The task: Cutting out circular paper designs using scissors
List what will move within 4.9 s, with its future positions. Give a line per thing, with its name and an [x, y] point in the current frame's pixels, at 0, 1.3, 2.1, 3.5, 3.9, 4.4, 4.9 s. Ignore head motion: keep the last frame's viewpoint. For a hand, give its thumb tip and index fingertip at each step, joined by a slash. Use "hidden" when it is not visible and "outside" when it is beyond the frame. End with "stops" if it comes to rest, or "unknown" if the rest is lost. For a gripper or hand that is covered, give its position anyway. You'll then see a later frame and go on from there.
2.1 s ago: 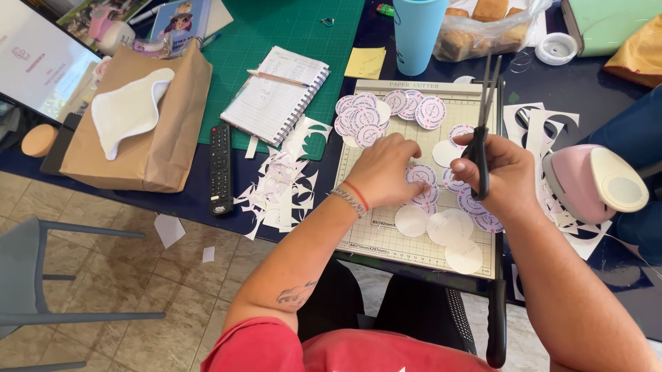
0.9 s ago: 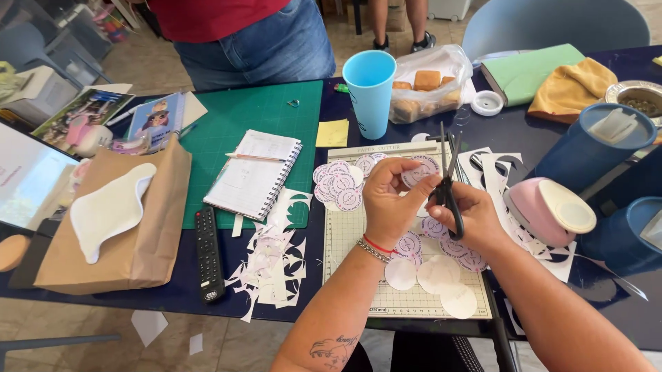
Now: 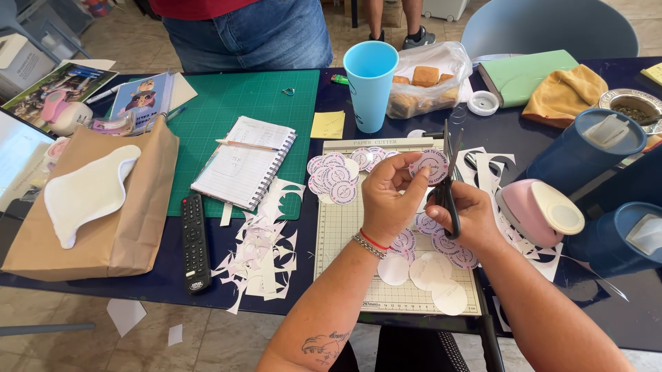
black-handled scissors: [447, 184] [446, 186] [443, 189] [463, 178] [487, 170] [494, 175] [497, 169]
round paper label with purple print: [429, 167] [430, 169] [428, 170] [429, 168] [442, 179] [442, 190] [444, 187]
left hand: [425, 170]/[418, 155] [427, 173]/[419, 159] [425, 173]/[417, 157] [421, 168]/[417, 149] [427, 173]/[433, 158] [431, 184]/[428, 170] [445, 189]/[443, 174]
right hand: [422, 211]/[428, 203] [423, 212]/[430, 193] [424, 215]/[430, 196] [431, 205]/[438, 180] [446, 191]/[460, 168] [453, 186]/[469, 165] [454, 184]/[469, 167]

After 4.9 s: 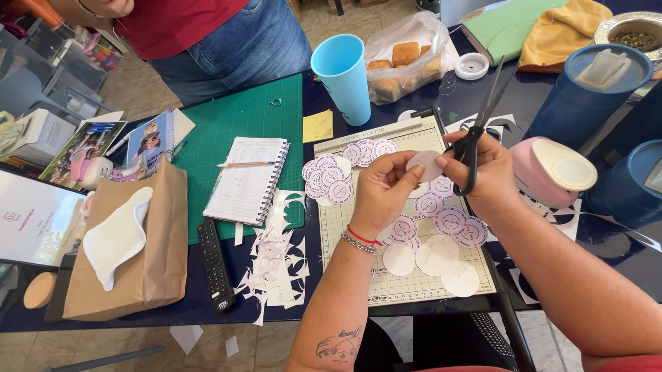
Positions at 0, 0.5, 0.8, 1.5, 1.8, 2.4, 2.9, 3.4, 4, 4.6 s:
black-handled scissors: [474, 136] [442, 154] [431, 164] [430, 162] [428, 162] [426, 163] [424, 163] [423, 163] [423, 164] [465, 138]
round paper label with purple print: [424, 166] [410, 160] [402, 156] [399, 158] [399, 158] [393, 158] [391, 159] [388, 160] [385, 160] [412, 163]
left hand: [424, 168]/[419, 153] [399, 155]/[400, 143] [389, 153]/[390, 142] [386, 154]/[386, 142] [386, 153]/[384, 140] [382, 153]/[381, 136] [379, 152]/[379, 136] [376, 152]/[377, 136] [372, 152]/[375, 135] [391, 156]/[397, 145]
right hand: [433, 161]/[446, 140] [426, 185]/[422, 159] [420, 199]/[422, 177] [418, 196]/[426, 185] [416, 195]/[426, 186] [416, 197]/[418, 174] [416, 198]/[418, 175] [416, 199]/[420, 176] [416, 200]/[420, 178] [427, 169]/[438, 142]

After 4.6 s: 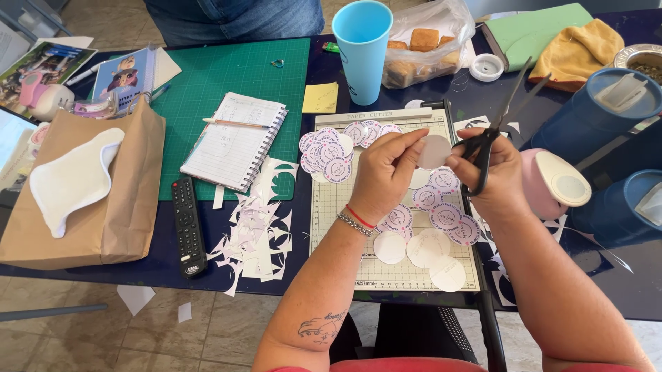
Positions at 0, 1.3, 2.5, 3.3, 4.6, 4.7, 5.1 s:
black-handled scissors: [489, 136] [435, 158] [435, 158] [438, 158] [465, 159] [457, 166] [448, 168]
round paper label with purple print: [433, 152] [410, 149] [410, 151] [406, 149] [340, 171] stops
left hand: [418, 140]/[426, 130] [414, 142]/[408, 129] [417, 144]/[411, 131] [413, 144]/[407, 131] [380, 209]/[373, 195] [377, 220]/[363, 195] [367, 218]/[360, 195]
right hand: [444, 161]/[459, 136] [422, 196]/[424, 171] [424, 193]/[428, 170] [422, 192]/[425, 163] [506, 177]/[428, 175] [493, 183]/[423, 181] [463, 188]/[418, 182]

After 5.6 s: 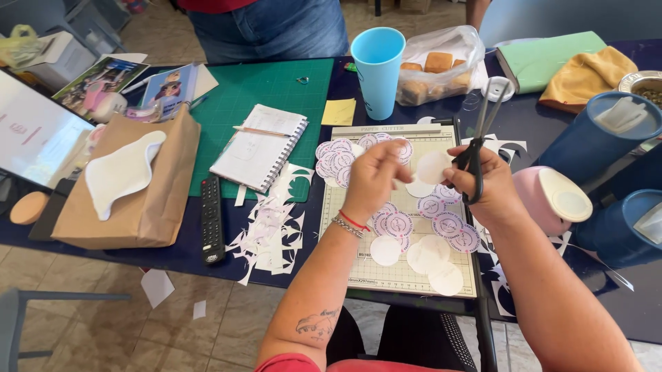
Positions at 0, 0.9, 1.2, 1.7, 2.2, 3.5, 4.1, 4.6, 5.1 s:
black-handled scissors: [476, 145] [485, 147] [477, 151] [478, 154] [476, 154] [433, 178] stops
round paper label with purple print: [434, 167] [421, 169] [427, 175] [422, 168] [420, 168] [410, 170] stops
left hand: [397, 150]/[408, 146] [414, 174]/[410, 161] [418, 178]/[406, 164] [415, 174]/[407, 179] [413, 174]/[406, 180] [397, 168]/[393, 173] stops
right hand: [444, 173]/[450, 152] [447, 166]/[462, 147] [440, 175]/[454, 153] [439, 179]/[452, 157] [439, 177]/[452, 156] [424, 211]/[428, 192] [423, 210]/[425, 187] [417, 212]/[419, 185] [421, 209]/[424, 186]

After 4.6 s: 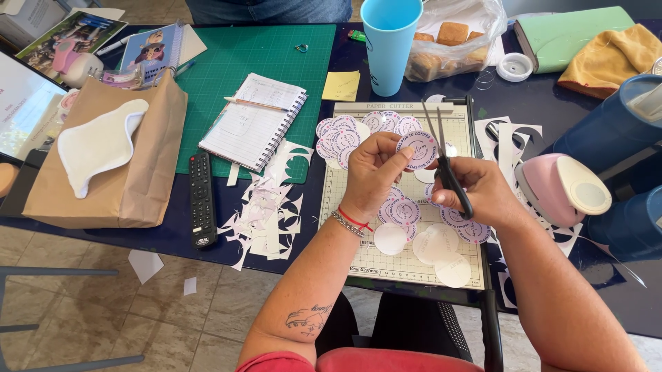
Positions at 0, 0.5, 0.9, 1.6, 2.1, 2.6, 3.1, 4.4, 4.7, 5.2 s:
black-handled scissors: [444, 162] [443, 162] [443, 161] [441, 161] [454, 153] [464, 146] [479, 142] [447, 162] stops
round paper label with purple print: [417, 150] [419, 151] [417, 151] [416, 152] [330, 133] hidden hidden hidden hidden hidden
round paper label with purple print: [405, 212] [405, 212] [405, 212] [405, 212] [405, 212] [406, 213] [435, 150] [421, 153] stops
left hand: [408, 153]/[403, 158] [412, 153]/[407, 158] [410, 152]/[406, 155] [407, 154]/[402, 157] [341, 136]/[330, 126] [414, 225]/[408, 200] [435, 142]/[438, 126] [425, 153]/[418, 139] stops
right hand: [428, 201]/[430, 171] [431, 197]/[435, 172] [426, 200]/[430, 173] [429, 200]/[433, 173] [437, 182]/[437, 163] [441, 172]/[444, 154] [444, 169]/[454, 144] [429, 197]/[437, 185] [429, 196]/[438, 184] [427, 196]/[433, 174]

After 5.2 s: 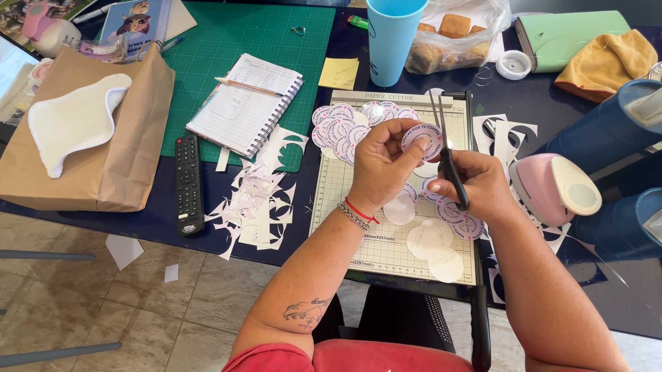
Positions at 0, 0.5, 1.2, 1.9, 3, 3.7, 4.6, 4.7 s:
black-handled scissors: [446, 153] [446, 153] [442, 155] [446, 152] [532, 126] [497, 143] [452, 154] [452, 153]
round paper label with purple print: [422, 142] [421, 142] [417, 140] [416, 140] [470, 133] [432, 138] [427, 144] [427, 144]
left hand: [425, 142]/[418, 127] [423, 141]/[417, 126] [420, 138]/[413, 124] [420, 138]/[413, 124] [430, 143]/[439, 143] [428, 148]/[423, 118] [425, 143]/[423, 130] [426, 144]/[424, 131]
right hand: [426, 187]/[433, 164] [426, 187]/[432, 163] [423, 188]/[430, 165] [426, 187]/[433, 163] [481, 146]/[495, 126] [453, 157]/[477, 123] [432, 187]/[440, 175] [431, 187]/[441, 176]

